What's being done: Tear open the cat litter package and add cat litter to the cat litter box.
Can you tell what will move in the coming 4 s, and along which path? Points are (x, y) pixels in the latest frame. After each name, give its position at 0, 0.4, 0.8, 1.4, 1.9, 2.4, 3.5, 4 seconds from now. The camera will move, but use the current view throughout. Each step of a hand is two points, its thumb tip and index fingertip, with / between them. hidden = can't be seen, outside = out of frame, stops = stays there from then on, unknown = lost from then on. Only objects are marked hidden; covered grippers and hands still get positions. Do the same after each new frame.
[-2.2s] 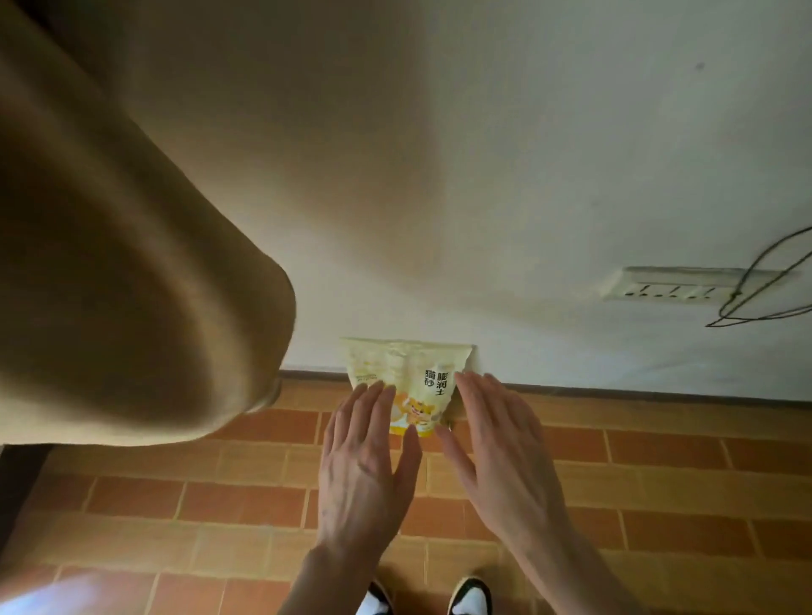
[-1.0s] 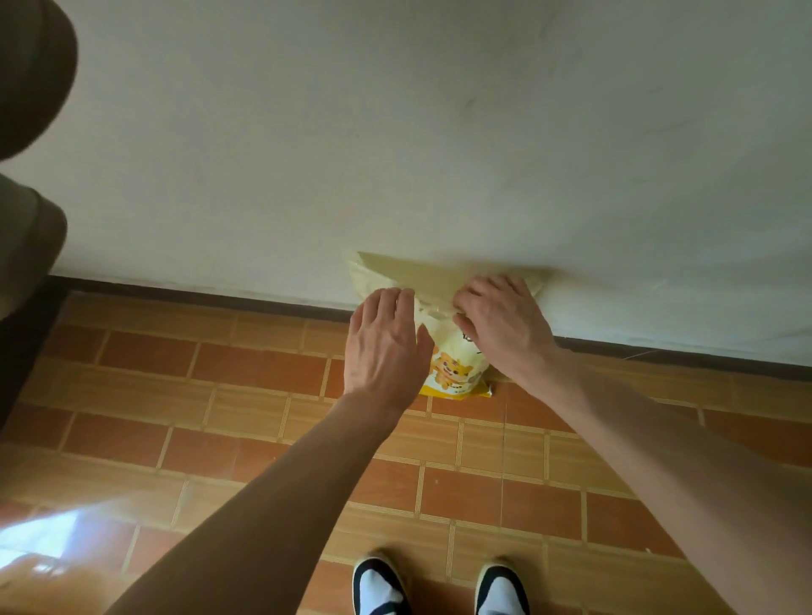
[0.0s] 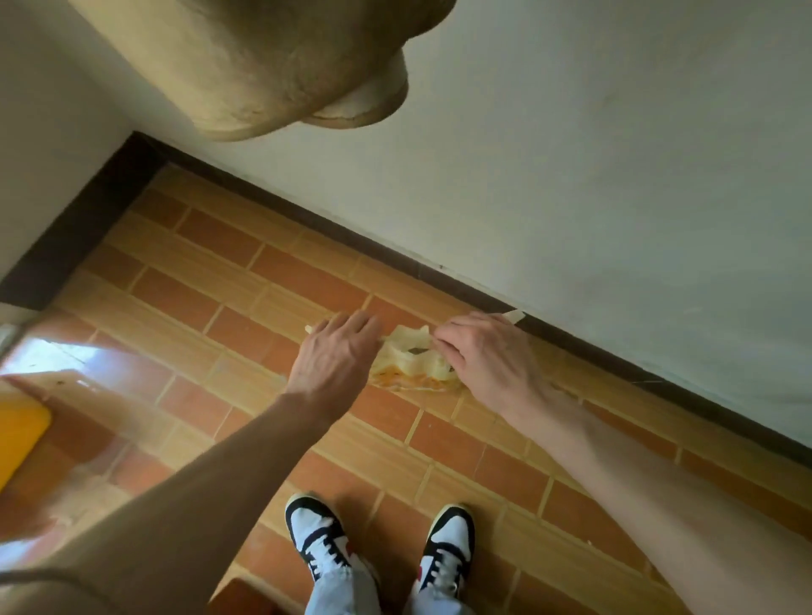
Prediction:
pale yellow cat litter bag: (411, 360) (239, 418) (32, 483) outside outside outside outside outside
left hand: (376, 343)/(376, 339) (224, 396)/(216, 401) (43, 472)/(48, 479) outside outside outside outside outside
right hand: (436, 346)/(435, 341) (296, 386)/(292, 382) (119, 432)/(115, 428) outside outside outside outside outside

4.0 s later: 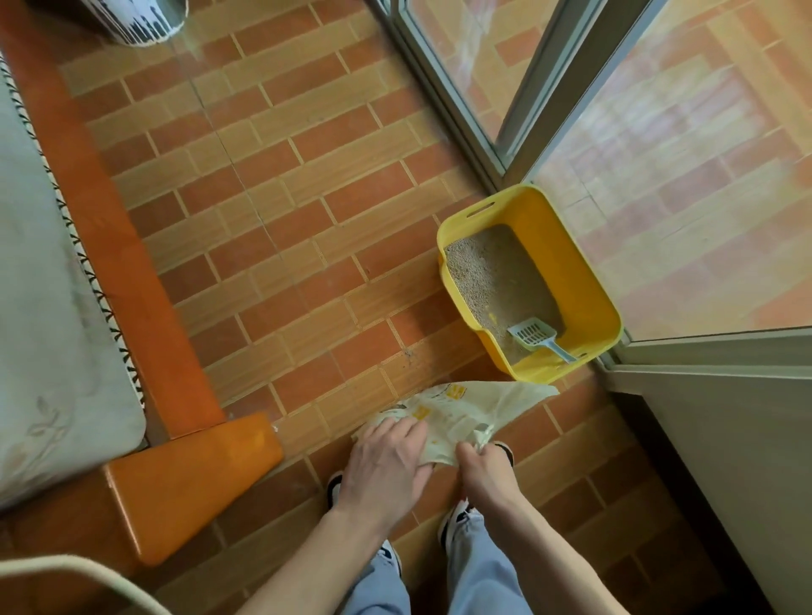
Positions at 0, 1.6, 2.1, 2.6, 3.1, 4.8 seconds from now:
pale yellow cat litter bag: (457, 412) (483, 351) (441, 349) (474, 337) (493, 335) (448, 350)
left hand: (437, 452)/(429, 442) (448, 423)/(456, 418) (441, 441)/(415, 418) (386, 438)/(362, 420) (369, 438)/(367, 432) (329, 413)/(325, 415)
right hand: (463, 453)/(467, 470) (467, 378)/(473, 432) (451, 399)/(453, 465) (450, 358)/(514, 457) (513, 341)/(547, 437) (575, 293)/(568, 324)

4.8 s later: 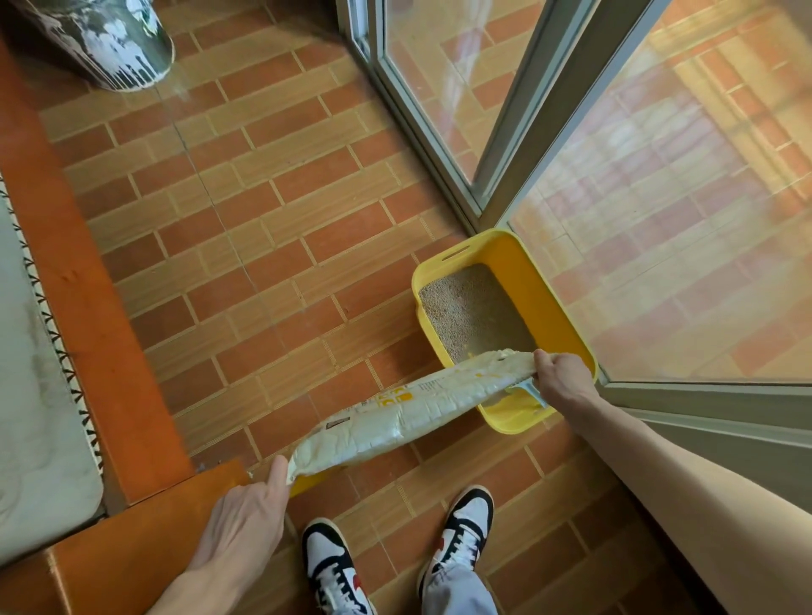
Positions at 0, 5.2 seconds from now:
pale yellow cat litter bag: (412, 411) (400, 386)
right hand: (540, 349)/(535, 379) (544, 329)/(537, 351)

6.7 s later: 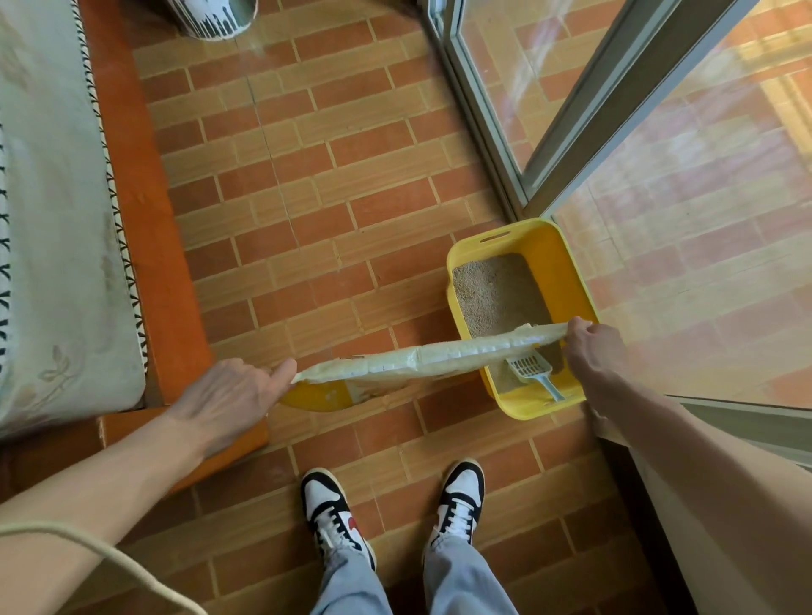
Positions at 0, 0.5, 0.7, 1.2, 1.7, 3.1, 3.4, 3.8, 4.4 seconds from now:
pale yellow cat litter bag: (421, 363) (446, 340) (452, 324) (454, 298) (464, 306) (455, 270) (467, 301) (486, 343) (509, 340)
left hand: (270, 391)/(272, 378) (312, 364)/(309, 360) (325, 351)/(320, 348) (352, 318)/(343, 332) (362, 325)/(355, 337) (347, 292)/(340, 297) (363, 306)/(351, 316) (372, 350)/(369, 349) (396, 345)/(393, 345)
right hand: (579, 321)/(568, 346) (586, 298)/(579, 323) (593, 281)/(581, 301) (596, 247)/(585, 264) (613, 281)/(602, 293) (595, 236)/(588, 251) (607, 281)/(601, 301) (629, 332)/(623, 355) (658, 333)/(648, 353)

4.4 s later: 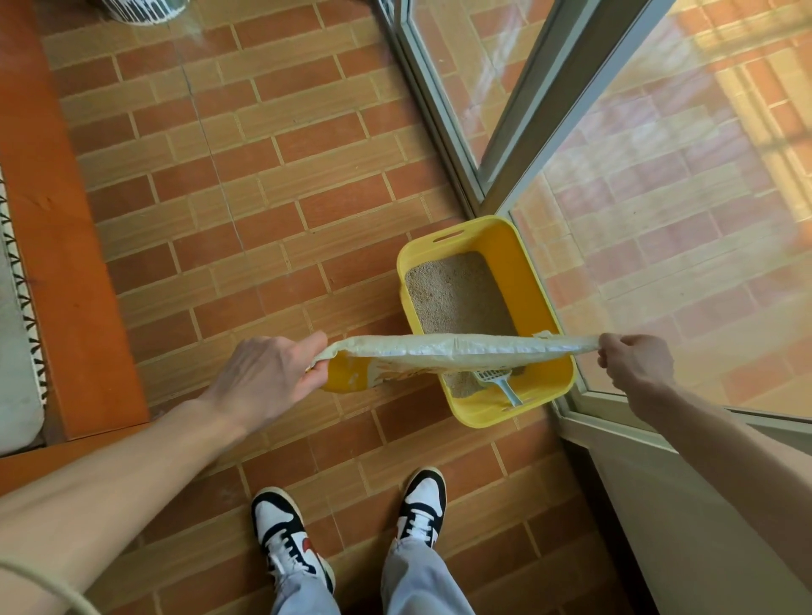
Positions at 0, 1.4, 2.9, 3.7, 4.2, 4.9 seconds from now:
pale yellow cat litter bag: (447, 354) (366, 367) (408, 324) (382, 352) (376, 370) (391, 369)
left hand: (320, 366)/(312, 368) (219, 415)/(209, 411) (272, 383)/(264, 383) (245, 396)/(232, 401) (236, 406)/(220, 425) (259, 419)/(249, 429)
right hand: (605, 339)/(595, 361) (524, 322)/(529, 350) (563, 262)/(555, 282) (543, 314)/(534, 338) (541, 310)/(531, 342) (547, 317)/(539, 341)

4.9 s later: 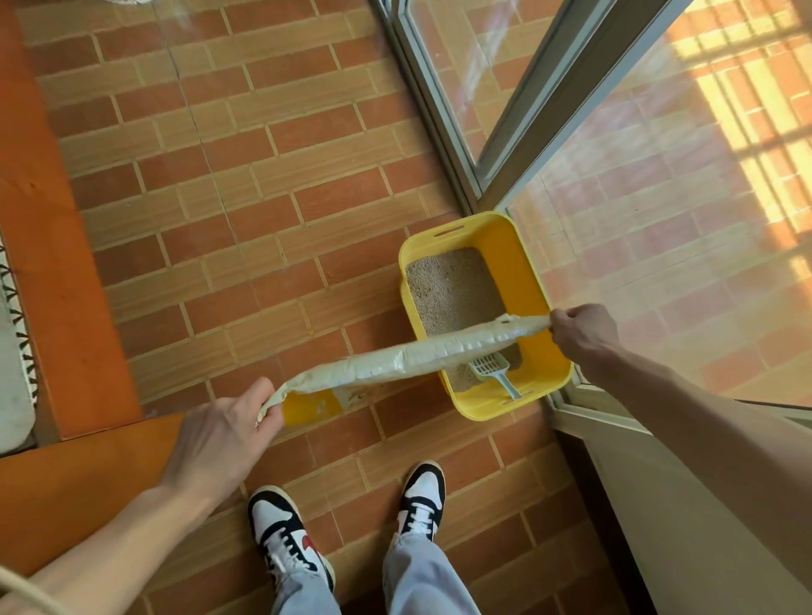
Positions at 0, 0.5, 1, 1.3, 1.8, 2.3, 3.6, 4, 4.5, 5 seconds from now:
pale yellow cat litter bag: (406, 363) (416, 376) (411, 410) (411, 420) (365, 432) (339, 427) (292, 483) (332, 523) outside outside
left hand: (273, 414)/(266, 424) (272, 435)/(267, 439) (272, 444)/(266, 460) (281, 464)/(281, 468) (345, 487)/(337, 438) (293, 477)/(296, 457) (201, 491)/(218, 471) (248, 490)/(263, 483) outside/(259, 610) outside
right hand: (556, 311)/(548, 334) (567, 344)/(562, 378) (537, 367)/(529, 409) (488, 421)/(474, 464) (363, 466)/(358, 515) (397, 456)/(402, 414) (358, 554)/(362, 554) (384, 603)/(383, 602) outside outside

